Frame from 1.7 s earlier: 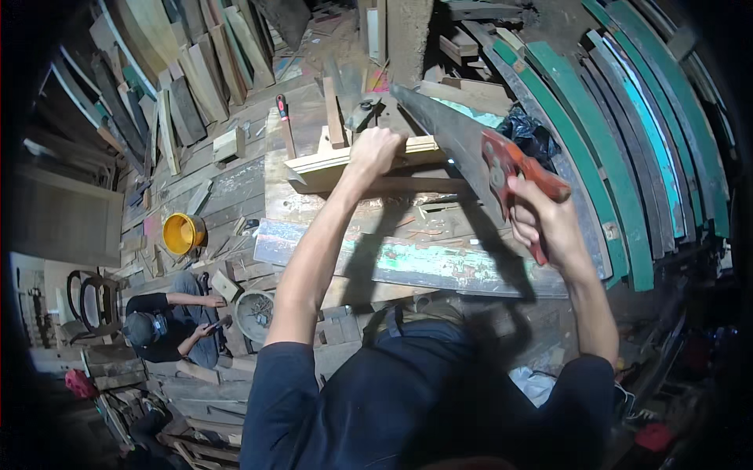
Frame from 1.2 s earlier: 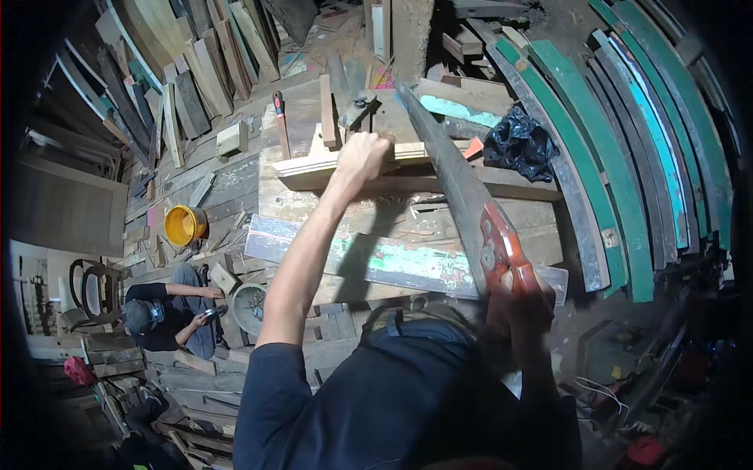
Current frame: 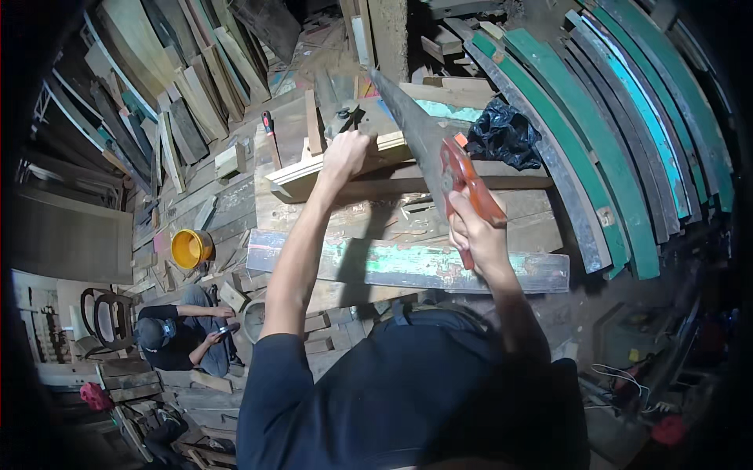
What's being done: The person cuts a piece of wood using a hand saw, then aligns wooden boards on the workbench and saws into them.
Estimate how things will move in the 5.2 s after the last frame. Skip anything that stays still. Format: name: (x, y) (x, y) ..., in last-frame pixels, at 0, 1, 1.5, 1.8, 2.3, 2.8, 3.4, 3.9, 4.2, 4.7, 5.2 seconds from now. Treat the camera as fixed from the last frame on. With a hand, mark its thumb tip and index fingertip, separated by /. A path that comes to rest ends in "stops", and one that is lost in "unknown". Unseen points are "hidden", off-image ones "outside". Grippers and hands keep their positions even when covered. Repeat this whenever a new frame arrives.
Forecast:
hand saw with red-brown handle: (435, 156) (452, 207) (448, 209) (447, 204) (438, 209) (443, 214) (437, 224) (440, 229) (442, 204) (447, 208) (450, 209)
pale wooden board: (351, 160) (366, 177) (367, 176) (367, 178) (368, 182) (368, 181) (370, 187) (374, 190) (375, 187) (380, 191) (374, 191)
left hand: (358, 149)/(361, 146) (373, 175)/(380, 164) (371, 181)/(378, 169) (372, 187)/(377, 174) (376, 189)/(381, 172) (375, 187)/(379, 168) (379, 195)/(384, 177) (379, 198)/(386, 178) (381, 197)/(385, 175) (396, 209)/(383, 160) (383, 215)/(399, 168)
right hand: (451, 191)/(458, 201) (480, 298)/(483, 294) (473, 292)/(476, 289) (473, 278)/(475, 282) (452, 295)/(454, 292) (467, 298)/(466, 296) (450, 307)/(451, 303) (447, 314)/(451, 310) (443, 289)/(448, 286) (470, 285)/(466, 289) (477, 281)/(481, 298)

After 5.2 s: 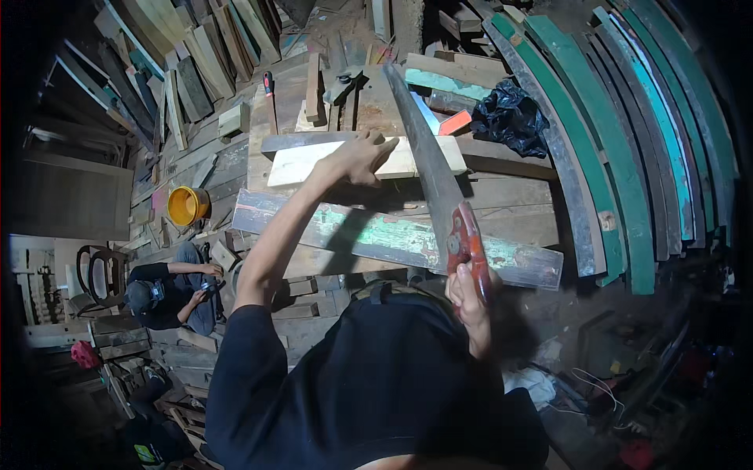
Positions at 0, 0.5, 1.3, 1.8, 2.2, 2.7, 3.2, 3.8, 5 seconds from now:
hand saw with red-brown handle: (440, 186) (439, 147) (450, 151) (444, 139) (440, 146) (439, 147) (432, 151) (420, 138) (451, 149)
pale wooden board: (367, 160) (370, 134) (364, 142) (364, 140) (368, 138) (367, 137) (368, 136) (369, 126) (372, 124)
left hand: (374, 185)/(395, 138) (357, 146)/(386, 119) (363, 142)/(375, 129) (361, 133)/(378, 119) (371, 133)/(390, 122) (365, 133)/(376, 128) (370, 126)/(378, 124) (378, 116)/(380, 115) (380, 113)/(383, 112)
right hand: (460, 266)/(462, 284) (447, 224)/(447, 231) (463, 231)/(456, 218) (456, 211)/(458, 218) (449, 219)/(447, 218) (449, 231)/(452, 242) (439, 228)/(439, 231) (440, 179)/(445, 185) (481, 240)/(482, 200)

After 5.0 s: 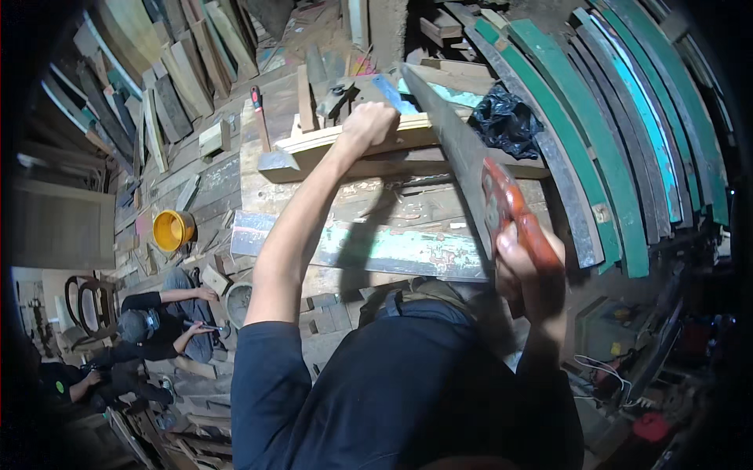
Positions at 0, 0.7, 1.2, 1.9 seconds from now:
hand saw with red-brown handle: (469, 161) (457, 177) (458, 167) (435, 173)
pale wooden board: (369, 136) (378, 164) (372, 146) (373, 149)
left hand: (378, 124)/(381, 124) (411, 182)/(407, 143) (407, 174)/(409, 127) (367, 353)/(369, 357)
right hand: (506, 246)/(501, 208) (488, 244)/(495, 254) (478, 230)/(487, 238) (454, 257)/(465, 255)

